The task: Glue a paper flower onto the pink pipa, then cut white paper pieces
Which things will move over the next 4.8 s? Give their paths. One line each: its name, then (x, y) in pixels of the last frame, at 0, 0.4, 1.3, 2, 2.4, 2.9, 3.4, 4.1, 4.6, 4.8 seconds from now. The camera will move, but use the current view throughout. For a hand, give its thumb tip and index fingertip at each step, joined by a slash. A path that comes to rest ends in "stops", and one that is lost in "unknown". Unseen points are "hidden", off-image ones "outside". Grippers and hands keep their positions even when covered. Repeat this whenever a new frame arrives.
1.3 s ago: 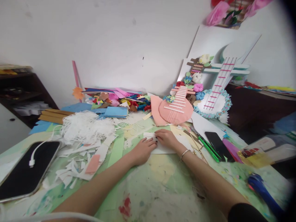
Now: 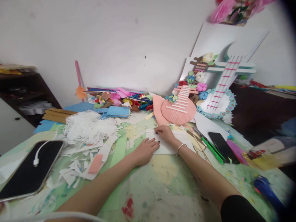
folded white paper sheet: (166, 142) (166, 143) (172, 149) (171, 151) (171, 148) (171, 132) (170, 139) (166, 147) (167, 154) (168, 156)
left hand: (151, 151)/(160, 148) (152, 151)/(160, 147) (147, 151)/(149, 144) (159, 141)/(159, 140) (160, 140)/(158, 139) (163, 140)/(159, 141) (162, 145)/(157, 146) (164, 149)/(163, 143) (165, 149)/(163, 144) (167, 150)/(165, 146)
right hand: (158, 131)/(154, 132) (161, 129)/(159, 129) (164, 158)/(157, 158) (160, 166)/(155, 159) (161, 161)/(159, 158) (174, 147)/(175, 141) (173, 154)/(171, 146) (172, 155)/(169, 150) (174, 155)/(169, 147) (174, 154)/(170, 150)

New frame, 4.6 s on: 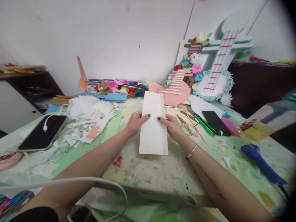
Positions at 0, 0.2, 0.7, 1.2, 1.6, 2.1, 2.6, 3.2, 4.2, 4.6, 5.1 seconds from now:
folded white paper sheet: (154, 121) (154, 123) (156, 124) (155, 123) (154, 111) (160, 106) (156, 110) (152, 115) (155, 104) stops
left hand: (151, 116)/(151, 115) (152, 117)/(153, 116) (153, 119)/(154, 119) (157, 124)/(157, 123) (152, 120)/(152, 116) (140, 112)/(142, 112) (136, 110)/(140, 109) (132, 111)/(139, 110) (155, 119)/(154, 116) (154, 115)/(153, 114) (151, 111)/(152, 110)
right hand: (158, 120)/(156, 116) (158, 119)/(157, 118) (159, 120)/(159, 119) (161, 118)/(160, 117) (168, 111)/(170, 105) (181, 108)/(179, 105) (176, 119)/(168, 121) (163, 131)/(164, 134) (156, 121)/(154, 114) (158, 119)/(155, 115) (157, 119)/(153, 116)

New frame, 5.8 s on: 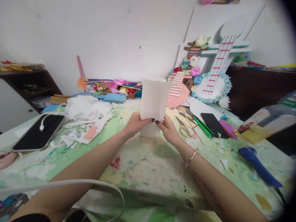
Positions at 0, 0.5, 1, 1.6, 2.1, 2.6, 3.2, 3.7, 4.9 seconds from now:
folded white paper sheet: (154, 107) (150, 108) (150, 112) (155, 114) (155, 115) (152, 118) (152, 119) (150, 117) (136, 114)
left hand: (154, 119)/(153, 117) (153, 119)/(151, 115) (152, 119)/(152, 115) (153, 120)/(155, 118) (152, 119)/(156, 118) (154, 121)/(158, 121) (153, 120)/(157, 120) (153, 121)/(155, 118) (141, 115)/(141, 112)
right hand: (155, 122)/(154, 117) (157, 122)/(158, 123) (158, 123)/(157, 120) (162, 118)/(163, 113) (162, 119)/(162, 113) (159, 121)/(161, 117) (157, 122)/(159, 120) (156, 123)/(160, 121) (155, 123)/(156, 123)

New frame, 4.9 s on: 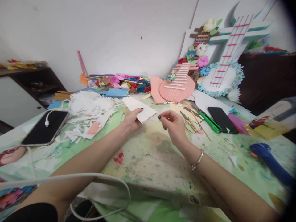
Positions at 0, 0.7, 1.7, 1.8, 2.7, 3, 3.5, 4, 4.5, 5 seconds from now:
folded white paper sheet: (139, 109) (139, 108) (136, 102) (136, 102) (137, 103) (135, 104) (138, 106) stops
right hand: (158, 117)/(159, 117) (154, 123)/(152, 122) (155, 123)/(156, 125) (155, 122)/(156, 125) (154, 122)/(157, 124) (154, 121)/(155, 121) (155, 122)/(157, 122) (156, 123)/(156, 121) (154, 123)/(154, 122) (154, 124)/(154, 123)

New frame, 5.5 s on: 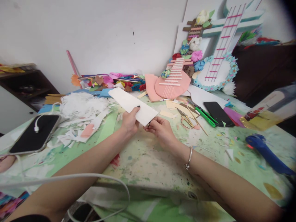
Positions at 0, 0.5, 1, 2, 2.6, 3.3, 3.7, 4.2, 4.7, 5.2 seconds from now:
folded white paper sheet: (133, 106) (134, 106) (131, 103) (143, 92) (145, 96) (145, 96) (143, 96) (142, 99) (143, 102) (144, 104)
left hand: (140, 108)/(138, 105) (140, 107)/(138, 104) (138, 105)/(136, 102) (148, 112)/(147, 110) (149, 114)/(149, 112) (150, 115)/(149, 112) (151, 115)/(149, 111) (150, 114)/(148, 110) (152, 117)/(151, 111) (153, 117)/(151, 113)
right hand: (149, 124)/(150, 124) (149, 123)/(149, 123) (151, 120)/(154, 118) (154, 118)/(153, 118) (154, 122)/(155, 125) (154, 121)/(155, 127) (151, 122)/(154, 125) (149, 123)/(150, 121) (152, 124)/(153, 116) (152, 118)/(154, 120)

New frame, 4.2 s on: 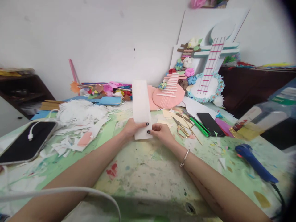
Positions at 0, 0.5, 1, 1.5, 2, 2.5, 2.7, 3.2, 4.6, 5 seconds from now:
folded white paper sheet: (142, 109) (142, 112) (143, 113) (148, 119) (156, 127) (162, 132) (152, 120) (152, 118) (127, 125) (128, 124)
left hand: (149, 124)/(147, 120) (151, 126)/(149, 121) (151, 126)/(149, 122) (156, 133)/(153, 126) (163, 142)/(161, 135) (166, 148)/(164, 140) (159, 136)/(156, 129) (154, 124)/(147, 115) (128, 114)/(130, 118) (130, 115)/(133, 118)
right hand: (148, 132)/(148, 130) (150, 133)/(151, 125) (150, 127)/(152, 129) (155, 124)/(154, 124) (164, 117)/(165, 118) (175, 110)/(178, 112) (169, 112)/(169, 114) (158, 120)/(158, 120) (154, 134)/(154, 135) (149, 128)/(148, 123)

